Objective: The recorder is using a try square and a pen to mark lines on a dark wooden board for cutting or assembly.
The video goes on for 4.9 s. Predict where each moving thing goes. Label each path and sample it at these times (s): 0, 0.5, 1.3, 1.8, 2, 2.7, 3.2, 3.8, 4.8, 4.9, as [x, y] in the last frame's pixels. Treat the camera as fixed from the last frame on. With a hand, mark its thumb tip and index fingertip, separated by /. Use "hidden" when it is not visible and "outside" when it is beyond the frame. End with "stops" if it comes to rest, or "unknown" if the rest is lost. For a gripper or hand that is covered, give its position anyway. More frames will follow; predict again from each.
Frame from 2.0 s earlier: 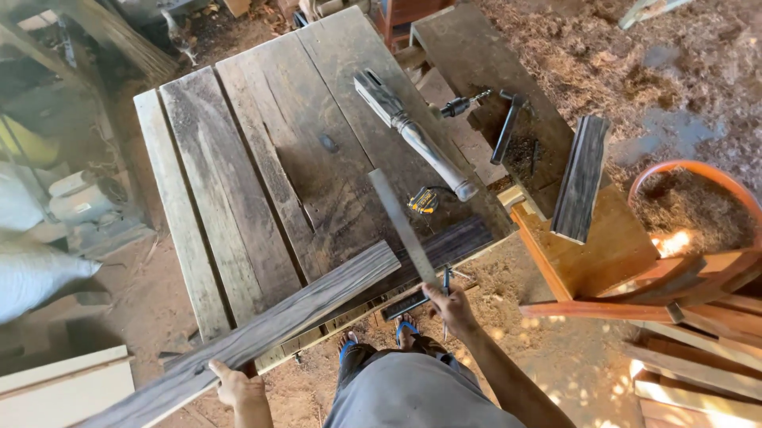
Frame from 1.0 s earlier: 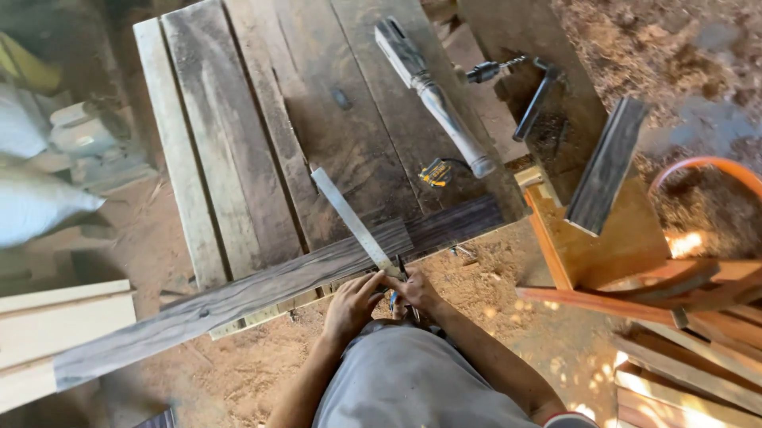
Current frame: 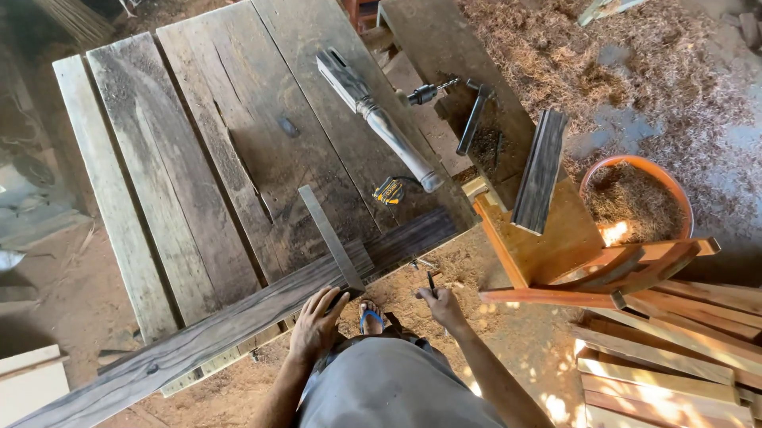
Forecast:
silver and black pen: [432, 287] [437, 289] [450, 292] [436, 279] [427, 283] [407, 286] [387, 286] [378, 287] stops
left hand: [336, 330]/[346, 294] [337, 327]/[348, 292] [331, 328]/[339, 299] [323, 324]/[340, 305] stops
right hand: [421, 294]/[422, 301] [431, 278]/[426, 282] [437, 292]/[436, 289] [431, 276]/[427, 272] [420, 281]/[417, 275] [401, 285]/[398, 281] [379, 285]/[378, 281] [368, 287]/[368, 281] stops

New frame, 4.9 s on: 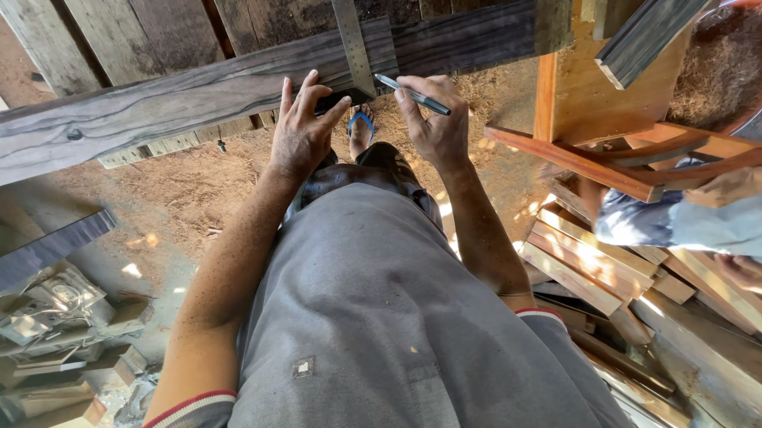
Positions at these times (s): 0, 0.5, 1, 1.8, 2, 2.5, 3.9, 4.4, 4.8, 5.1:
silver and black pen: [413, 95] [401, 57] [399, 48] [401, 31] [399, 33] [431, 85] [459, 113] [450, 97] [419, 55] [418, 49]
left hand: [325, 117]/[347, 102] [321, 117]/[346, 101] [324, 115]/[346, 98] [331, 119]/[349, 100] [331, 119]/[350, 99] [329, 112]/[353, 95] [339, 119]/[358, 103] stops
right hand: [400, 90]/[401, 81] [393, 54]/[391, 42] [392, 43]/[390, 36] [394, 24]/[391, 15] [391, 27]/[389, 21] [425, 77]/[416, 80] [456, 104]/[444, 111] [449, 94]/[442, 85] [419, 49]/[414, 39] [416, 40]/[410, 36]

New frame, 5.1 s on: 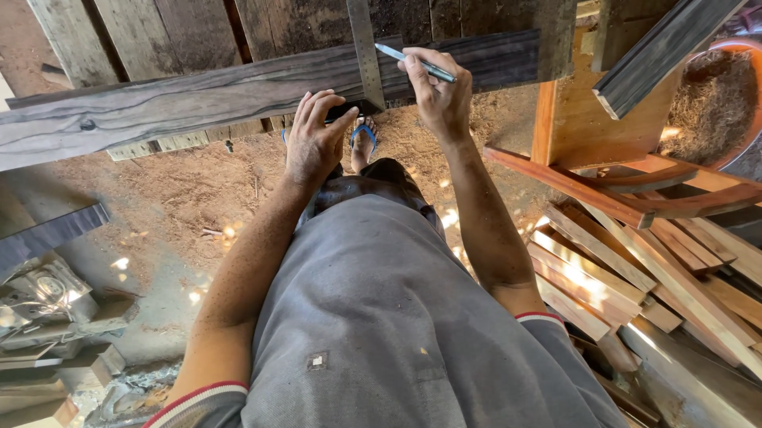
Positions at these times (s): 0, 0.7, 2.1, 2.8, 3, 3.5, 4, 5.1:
steel try square with black handle: [366, 50] [354, 36] outside outside outside outside [226, 18] [73, 61]
silver and black pen: [416, 63] [481, 119] [518, 95] [527, 114] [526, 114] [504, 104] [354, 97] [63, 29]
long grey-brown board with a knot: [185, 106] [185, 106] [128, 105] [135, 103] [137, 98] [204, 100] [235, 54] [235, 54]
left hand: [337, 127]/[354, 111] [336, 119]/[343, 94] [229, 119]/[236, 64] [222, 128]/[234, 72] [220, 121]/[234, 67] [310, 115]/[313, 62] [322, 127]/[314, 85] [164, 131]/[155, 103]
right hand: [414, 54]/[409, 50] [462, 107]/[450, 121] [502, 77]/[492, 90] [518, 91]/[509, 93] [517, 90]/[506, 94] [491, 85]/[482, 93] [334, 95]/[330, 98] [44, 37]/[59, 34]

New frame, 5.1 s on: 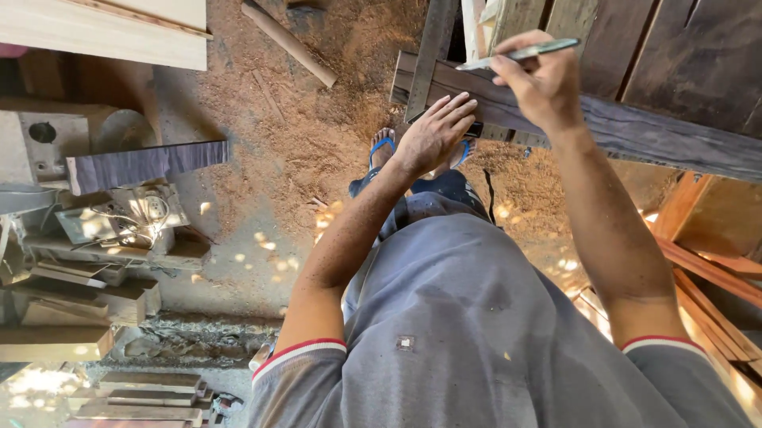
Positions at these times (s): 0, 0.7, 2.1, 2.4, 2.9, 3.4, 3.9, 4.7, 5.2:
steel try square with black handle: [429, 53] [410, 93] [408, 108] [407, 109] [407, 109] [407, 111] [408, 112] [410, 115] [416, 100]
silver and black pen: [519, 55] [408, 53] [395, 67] [395, 68] [395, 68] [395, 64] [398, 68] [395, 65] [401, 40]
left hand: [459, 140]/[470, 116] [456, 139]/[469, 112] [457, 137]/[461, 120] [452, 140]/[463, 119] [454, 141]/[463, 120] [458, 146]/[460, 122] [452, 150]/[464, 121] [455, 148]/[463, 133] [459, 145]/[471, 124]
right hand: [499, 52]/[501, 53] [401, 53]/[410, 54] [382, 73]/[402, 68] [383, 72]/[403, 68] [383, 72]/[404, 70] [383, 76]/[405, 74] [384, 75]/[407, 74] [384, 77]/[403, 72] [390, 51]/[405, 44]

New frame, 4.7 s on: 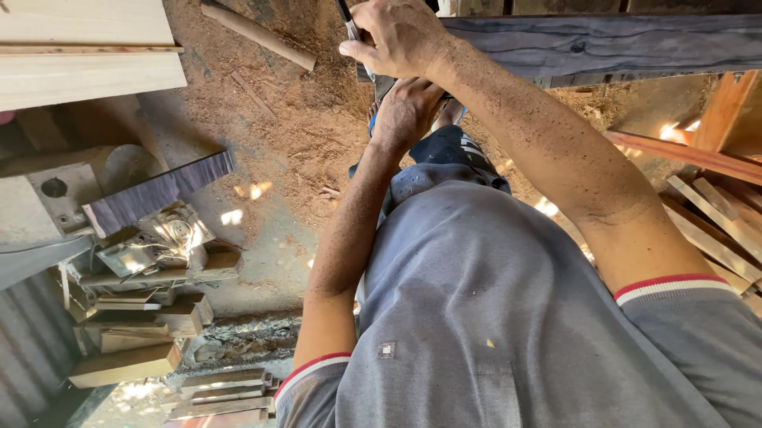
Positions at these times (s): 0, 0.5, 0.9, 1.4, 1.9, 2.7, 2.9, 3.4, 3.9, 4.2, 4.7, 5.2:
steel try square with black handle: [383, 83] [386, 66] [383, 58] [396, 27] [442, 5] [714, 157] [669, 144] [581, 163] [610, 140] [608, 130] [617, 123] [631, 114]
silver and black pen: [352, 31] [352, 1] outside [511, 37] [487, 120] [638, 206] [646, 216] [585, 187] [610, 169] [606, 159] [610, 158] [616, 155]
long grey-brown board with a knot: [613, 45] [613, 45] [613, 45] [613, 45] [613, 45] [613, 45] [613, 45] outside outside outside stops
left hand: [440, 109]/[445, 90] [443, 105]/[452, 78] [439, 103]/[449, 77] [440, 110]/[449, 87] [467, 139]/[477, 119] [612, 178]/[628, 157] [602, 35]/outside outside outside outside outside outside
right hand: [343, 49]/[363, 37] [342, 17]/[359, 4] outside [509, 6]/[507, 24] [474, 133]/[467, 141] [636, 190]/[627, 198] [646, 194]/[638, 198] [576, 170]/[568, 171] [597, 153]/[592, 156] [594, 147]/[589, 148] [598, 142]/[591, 144] [608, 137]/[604, 139]

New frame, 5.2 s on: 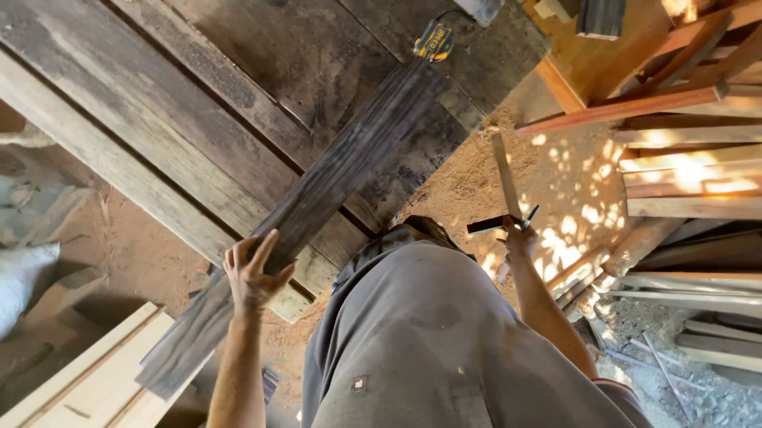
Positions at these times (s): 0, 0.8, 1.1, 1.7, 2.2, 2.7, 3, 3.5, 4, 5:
steel try square with black handle: [507, 184] [564, 145] [497, 135] [529, 99] [423, 127] [403, 131] [406, 134] [411, 141] stops
silver and black pen: [527, 220] [563, 211] [534, 193] [561, 161] [487, 154] [450, 171] [471, 139] [558, 103] [504, 127] [477, 142]
long dark wooden board: [292, 226] [286, 234] [320, 231] [317, 241] [349, 233] stops
left hand: [293, 264]/[273, 234] [298, 257]/[271, 209] [307, 257]/[292, 221] [296, 265]/[290, 225] [376, 227]/[350, 200] [413, 201]/[421, 174] [415, 197]/[421, 174] [404, 195]/[419, 176] stops
right hand: [506, 216]/[508, 215] [547, 189]/[548, 194] [506, 188]/[505, 189] [541, 154]/[537, 156] [463, 174]/[462, 175] [429, 169]/[427, 176] [460, 146]/[454, 159] [555, 93]/[537, 109] [494, 126]/[486, 126] [467, 142]/[462, 139]

